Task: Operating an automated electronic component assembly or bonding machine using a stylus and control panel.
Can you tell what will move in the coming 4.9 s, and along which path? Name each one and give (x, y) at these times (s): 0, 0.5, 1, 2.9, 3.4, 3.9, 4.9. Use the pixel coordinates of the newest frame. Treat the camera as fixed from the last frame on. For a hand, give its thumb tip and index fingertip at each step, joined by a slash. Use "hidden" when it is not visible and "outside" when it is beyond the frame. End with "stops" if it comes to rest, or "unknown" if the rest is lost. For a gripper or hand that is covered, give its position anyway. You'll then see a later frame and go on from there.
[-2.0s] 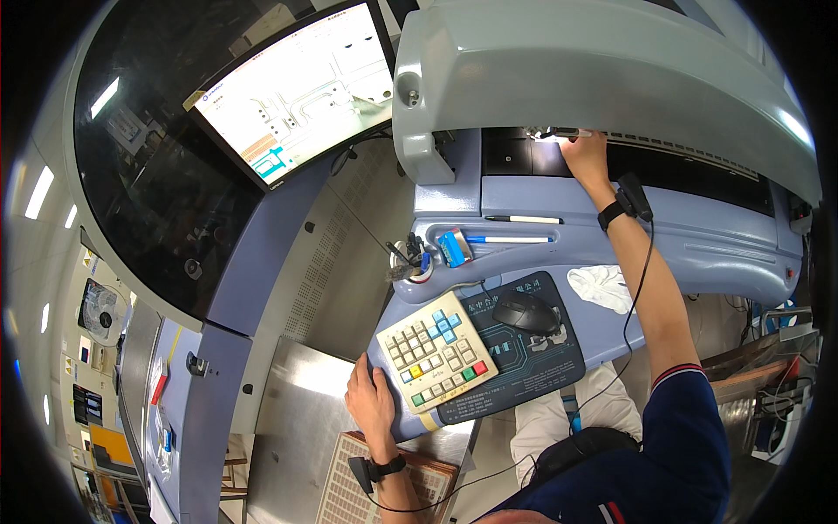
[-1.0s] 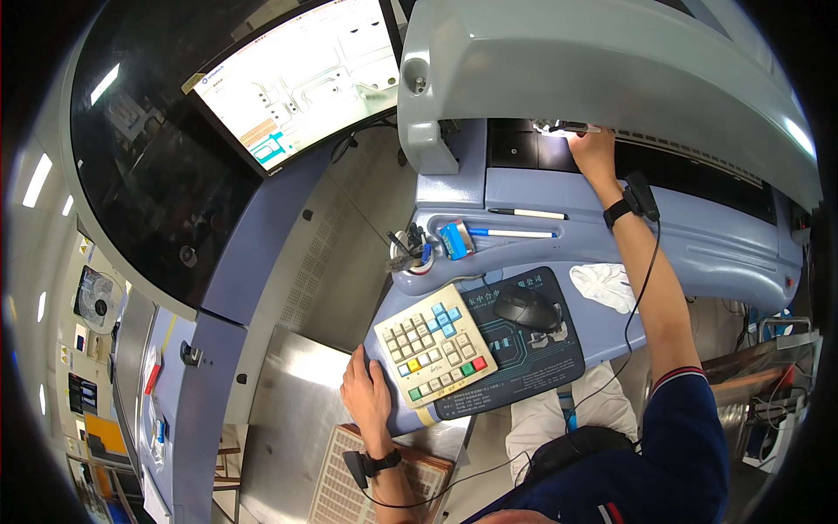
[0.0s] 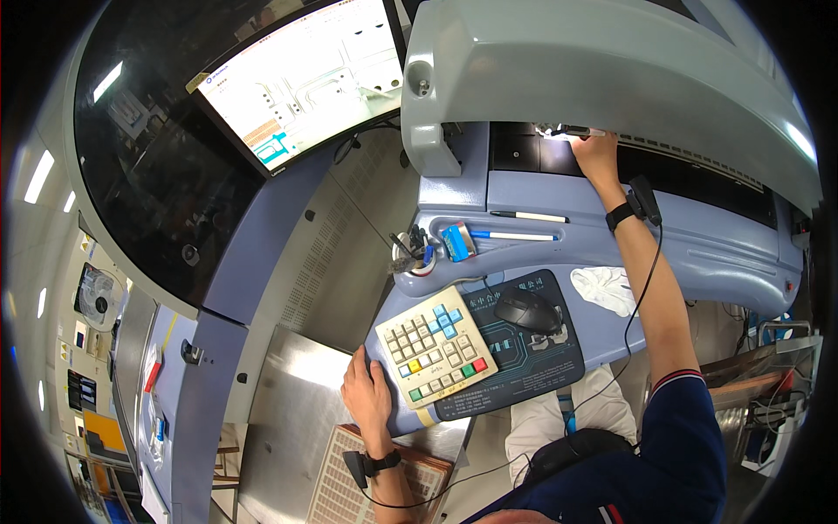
white pen-shaped stylus tool: (596, 132) (594, 133) (554, 182) (607, 140) stops
right hand: (580, 132)/(581, 129) (577, 134)/(579, 131) (549, 173)/(541, 150) (584, 136)/(589, 132) stops

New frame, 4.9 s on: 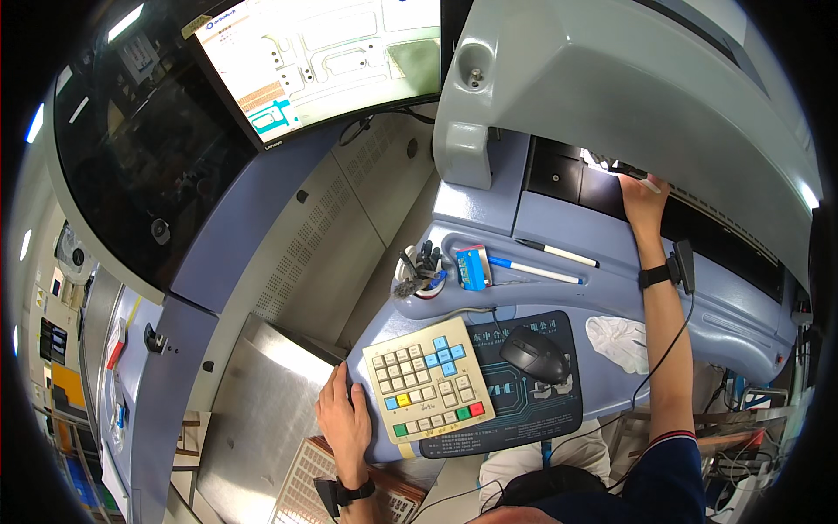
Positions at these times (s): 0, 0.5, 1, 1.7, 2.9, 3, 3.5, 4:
white pen-shaped stylus tool: (649, 185) (648, 184) (646, 186) (596, 264) (617, 389) (617, 389) (616, 376) (608, 371)
right hand: (625, 175)/(632, 163) (626, 172)/(634, 159) (622, 172)/(631, 157) (588, 258)/(576, 220) (597, 376)/(597, 361) (596, 376)/(597, 360) (596, 364)/(600, 358) (586, 359)/(593, 361)

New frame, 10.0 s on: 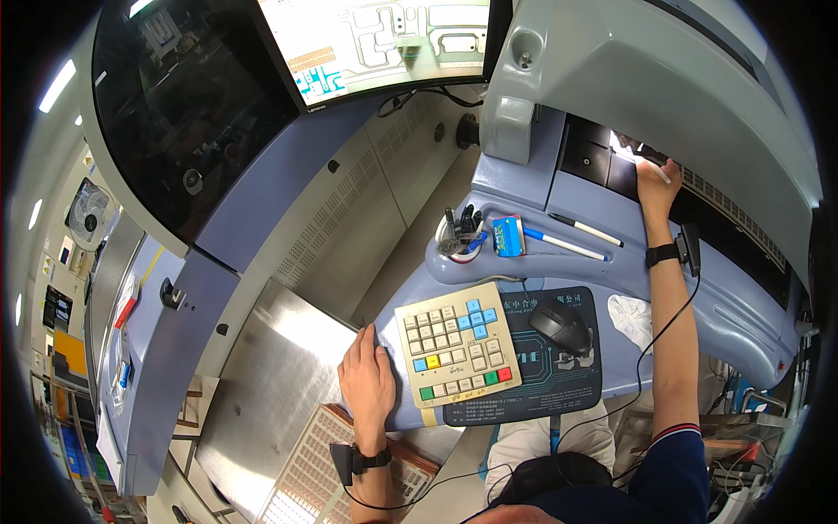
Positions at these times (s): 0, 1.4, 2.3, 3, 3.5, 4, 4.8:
white pen-shaped stylus tool: (660, 173) (658, 172) (663, 174) (663, 173) (624, 281) (645, 367) (636, 361)
right hand: (644, 160)/(656, 160) (642, 159)/(654, 153) (645, 159)/(658, 156) (647, 157)/(651, 155) (612, 261)/(605, 225) (630, 342)/(614, 338) (613, 345)/(613, 343)

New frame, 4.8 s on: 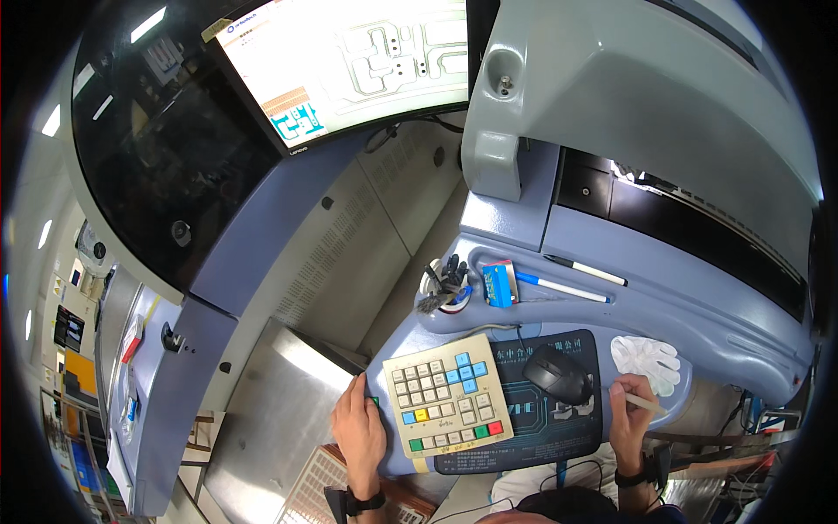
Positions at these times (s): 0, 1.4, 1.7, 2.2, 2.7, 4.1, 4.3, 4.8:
white pen-shaped stylus tool: (640, 402) (628, 398) (651, 387) (649, 386) (635, 401) (682, 214) (668, 182) (668, 183)
right hand: (616, 387)/(616, 384) (606, 382)/(606, 382) (630, 373)/(626, 369) (622, 378)/(624, 367) (608, 390)/(613, 387) (654, 196)/(656, 189) (651, 170)/(657, 166) (647, 176)/(655, 164)

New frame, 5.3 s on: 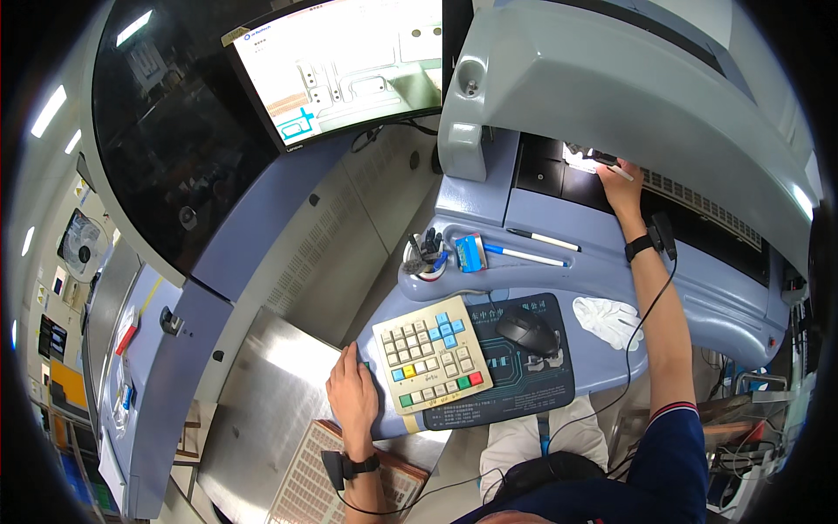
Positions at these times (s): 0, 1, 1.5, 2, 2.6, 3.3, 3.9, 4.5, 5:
white pen-shaped stylus tool: (619, 172) (632, 166) (628, 163) (622, 163) (591, 285) (591, 333) (589, 335) (619, 164) (617, 163)
right hand: (601, 161)/(605, 155) (602, 165)/(615, 158) (614, 162)/(626, 169) (610, 162)/(618, 164) (574, 269)/(562, 238) (571, 328)/(571, 315) (567, 328)/(566, 318) (601, 158)/(606, 152) (602, 154)/(606, 147)

